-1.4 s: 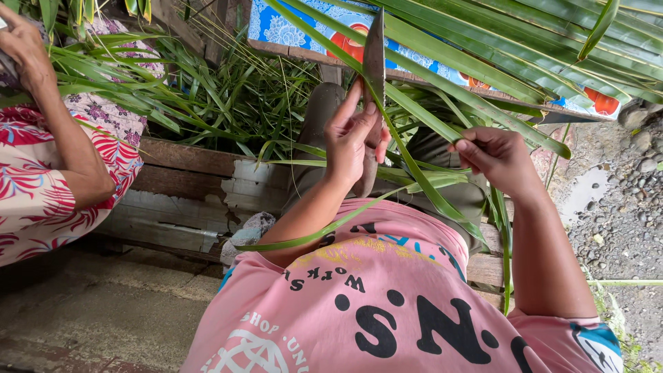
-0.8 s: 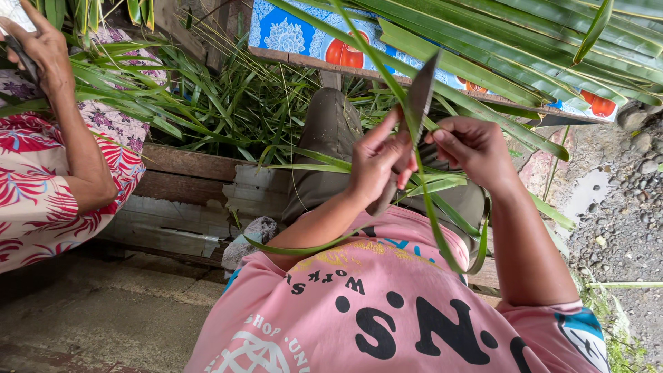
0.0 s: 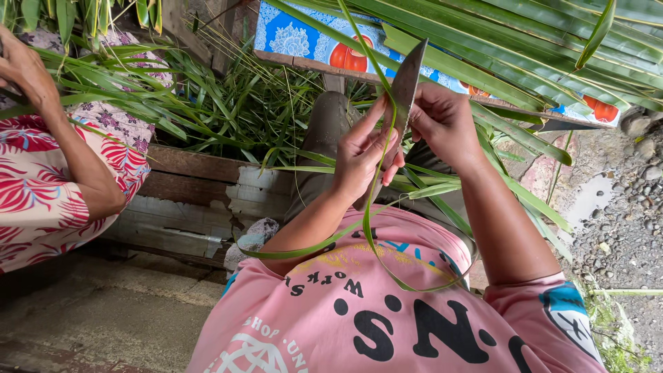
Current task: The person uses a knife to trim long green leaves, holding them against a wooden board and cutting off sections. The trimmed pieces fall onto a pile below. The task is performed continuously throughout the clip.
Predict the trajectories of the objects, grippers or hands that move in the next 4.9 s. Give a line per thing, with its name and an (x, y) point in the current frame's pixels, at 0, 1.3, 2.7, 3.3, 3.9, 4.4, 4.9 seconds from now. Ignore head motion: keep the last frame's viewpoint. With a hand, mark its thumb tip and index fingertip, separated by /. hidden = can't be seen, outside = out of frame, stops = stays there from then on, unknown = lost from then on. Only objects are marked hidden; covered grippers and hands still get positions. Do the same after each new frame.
knife with wooden handle: (398, 116) (328, 100) (420, 131) (386, 116) (385, 116) (429, 161) (425, 154)
long green palm leaf: (383, 155) (391, 279) (379, 252) stops
long green palm leaf: hidden hidden (372, 84) (363, 75) (356, 73) (323, 78) (319, 78)
left hand: (392, 134)/(386, 93) (323, 94)/(305, 74) (415, 141)/(423, 114) (386, 121)/(385, 90) (385, 123)/(392, 98) (427, 167)/(434, 127) (428, 154)/(438, 125)
right hand: (400, 105)/(396, 108) (488, 96)/(476, 103) (431, 139)/(428, 140) (442, 154)/(438, 159) (442, 155)/(438, 163) (450, 150)/(453, 156) (451, 141)/(447, 153)

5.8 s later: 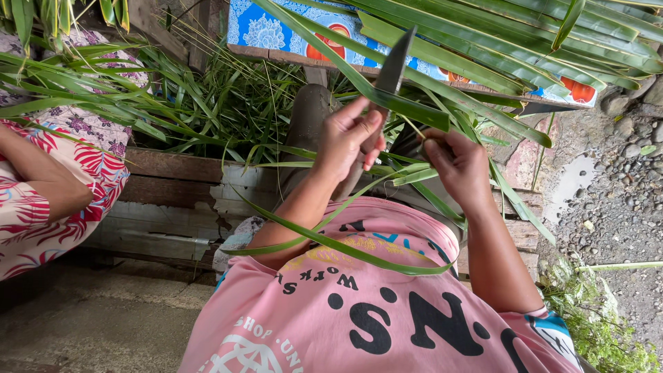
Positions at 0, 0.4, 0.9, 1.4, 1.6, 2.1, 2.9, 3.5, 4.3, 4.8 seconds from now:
knife with wooden handle: (376, 112) (402, 131) (397, 116) (404, 122) (409, 134) (407, 135) (404, 129) (358, 98) (356, 101) (341, 96)
long green palm leaf: (347, 70) (373, 78) (389, 105) (397, 111) (408, 117) (410, 119) (404, 118) (370, 116) (364, 117) (347, 114)
left hand: (375, 115)/(381, 93) (402, 138)/(407, 104) (392, 125)/(402, 101) (400, 127)/(414, 120) (409, 140)/(423, 111) (405, 140)/(409, 106) (402, 137)/(404, 100) (354, 109)/(349, 73) (353, 112)/(344, 72) (341, 110)/(326, 72)
right hand: (423, 143)/(421, 138) (416, 128)/(414, 138) (430, 156)/(424, 157) (413, 155)/(406, 162) (414, 126)/(411, 134) (436, 151)/(431, 147) (400, 117)/(399, 115) (416, 152)/(410, 157) (387, 120)/(384, 128) (372, 102)/(362, 108)

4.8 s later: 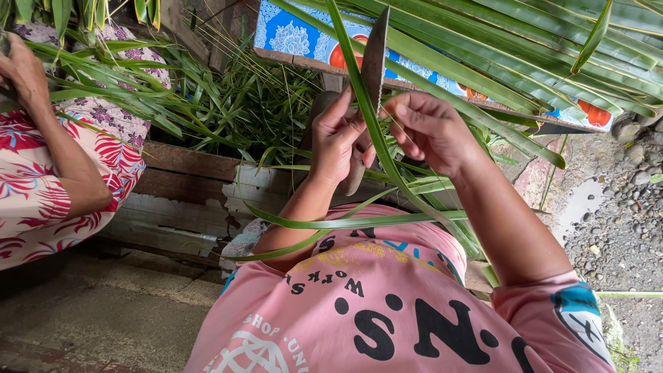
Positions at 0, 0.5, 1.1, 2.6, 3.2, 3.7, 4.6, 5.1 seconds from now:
knife with wooden handle: (367, 102) (347, 89) (345, 85) (310, 91) (333, 93) (313, 92) (374, 110) (344, 91)
long green palm leaf: (371, 119) (355, 120) (355, 122) (325, 128) (342, 130) (333, 128) (373, 151) (364, 151)
left hand: (365, 115)/(354, 77) (349, 105)/(332, 67) (349, 104)/(331, 59) (310, 93)/(295, 58) (336, 106)/(317, 65) (315, 91)/(296, 59) (375, 120)/(370, 75) (348, 100)/(335, 60)
right hand: (397, 109)/(386, 114) (385, 121)/(386, 126) (371, 101)/(371, 105) (351, 94)/(348, 95) (365, 115)/(345, 86) (368, 99)/(369, 112) (393, 78)/(393, 93) (393, 102)/(393, 107)

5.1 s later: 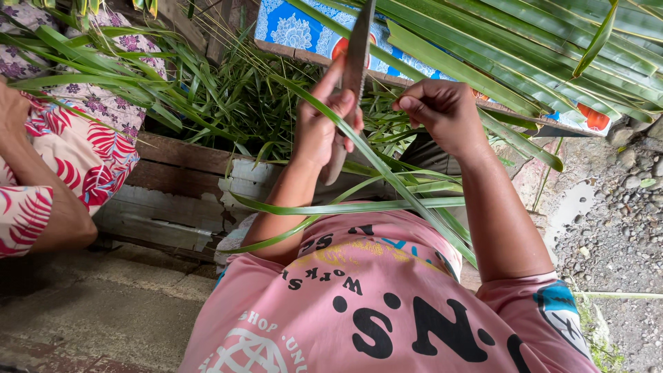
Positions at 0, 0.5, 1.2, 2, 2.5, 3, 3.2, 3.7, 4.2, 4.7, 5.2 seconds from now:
knife with wooden handle: (350, 88) (392, 119) (403, 130) (288, 82) (307, 170) (357, 93) (360, 79) (352, 122) (371, 89) (342, 149) (372, 149)
long green palm leaf: (347, 207) (347, 207) (347, 207) (347, 207) (347, 207) (347, 207) (333, 195) (337, 146) (313, 175) (360, 125) hidden
long green palm leaf: (368, 150) (375, 158) (385, 167) (368, 162) (407, 181) (407, 178) (407, 178) (380, 159) (350, 138) (316, 114) (372, 84)
thin green leaf strip: (295, 230) (295, 230) (295, 230) (295, 230) (295, 230) (295, 230) (293, 219) (296, 224) (279, 230) hidden hidden
left hand: (353, 98)/(341, 56) (389, 127)/(382, 73) (404, 138)/(406, 96) (283, 66)/(277, 41) (315, 175)/(340, 167) (366, 88)/(372, 57) (368, 71)/(367, 41) (359, 119)/(371, 98) (378, 89)/(391, 56) (339, 148)/(347, 139) (376, 154)/(380, 101)
right hand: (398, 101)/(398, 106) (412, 88)/(412, 101) (410, 110)/(403, 118) (479, 137)/(473, 135) (470, 104)/(466, 105) (349, 218)/(357, 155) (347, 211)/(350, 203) (358, 187)/(360, 184) (321, 213)/(310, 191) (379, 157)/(391, 167) (390, 129)/(395, 136)

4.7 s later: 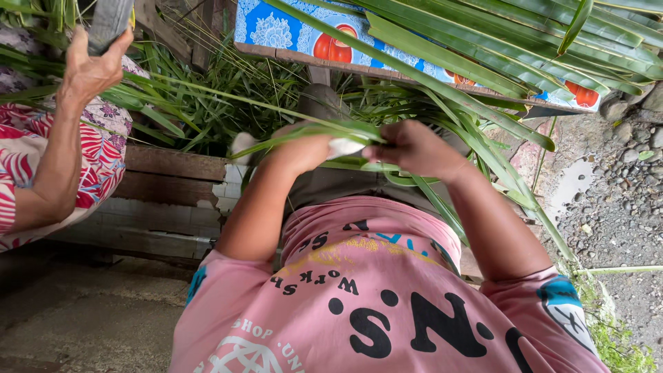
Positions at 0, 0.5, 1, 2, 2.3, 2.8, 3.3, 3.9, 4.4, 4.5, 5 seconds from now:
knife with wooden handle: (329, 148) (358, 146) (350, 124) (386, 159) (393, 157) (329, 113) (400, 154) (360, 127) (380, 142) (350, 121) (395, 158)
long green palm leaf: (300, 115) (355, 79) (394, 117) (365, 111) (371, 112) (381, 115) (382, 97) (387, 123) (356, 98) (376, 124) (383, 119)
left hand: (326, 147)/(334, 138) (361, 151)/(361, 97) (352, 119)/(344, 81) (397, 157)/(384, 134) (399, 157)/(398, 116) (328, 107)/(316, 70) (401, 155)/(403, 116) (360, 128)/(355, 91) (379, 142)/(379, 108) (351, 122)/(346, 87) (397, 156)/(400, 122)
right hand: (367, 153)/(380, 162) (377, 124)/(383, 130) (430, 147)/(429, 151) (422, 134)/(412, 140) (423, 138)/(409, 141) (435, 150)/(433, 144) (425, 143)/(422, 142) (419, 153)/(418, 156) (411, 151)/(407, 148) (418, 161)/(413, 158) (423, 147)/(416, 146)

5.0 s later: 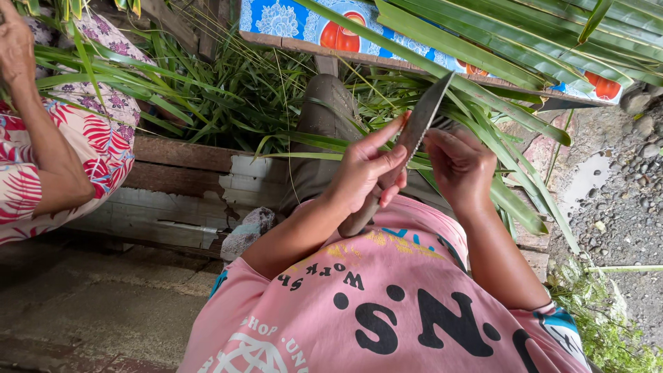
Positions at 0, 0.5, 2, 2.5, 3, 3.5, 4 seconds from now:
knife with wooden handle: (402, 151) (313, 97) (384, 143) (318, 105) (400, 153) (387, 127) (411, 159)
long green palm leaf: (390, 111) (397, 106) (315, 66) hidden hidden hidden hidden
long green palm leaf: (513, 205) (513, 205) (513, 205) (496, 142) (386, 107) (391, 93) (411, 70)
left hand: (404, 149)/(408, 113) (313, 90)/(290, 57) (387, 135)/(381, 96) (314, 101)/(295, 67) (399, 161)/(404, 107) (384, 140)/(395, 115) (406, 167)/(419, 128)
right hand: (431, 139)/(424, 138) (464, 152)/(459, 145) (448, 134)/(437, 138) (481, 131)/(480, 128) (440, 134)/(443, 142) (421, 157)/(426, 146) (423, 140)/(422, 149)

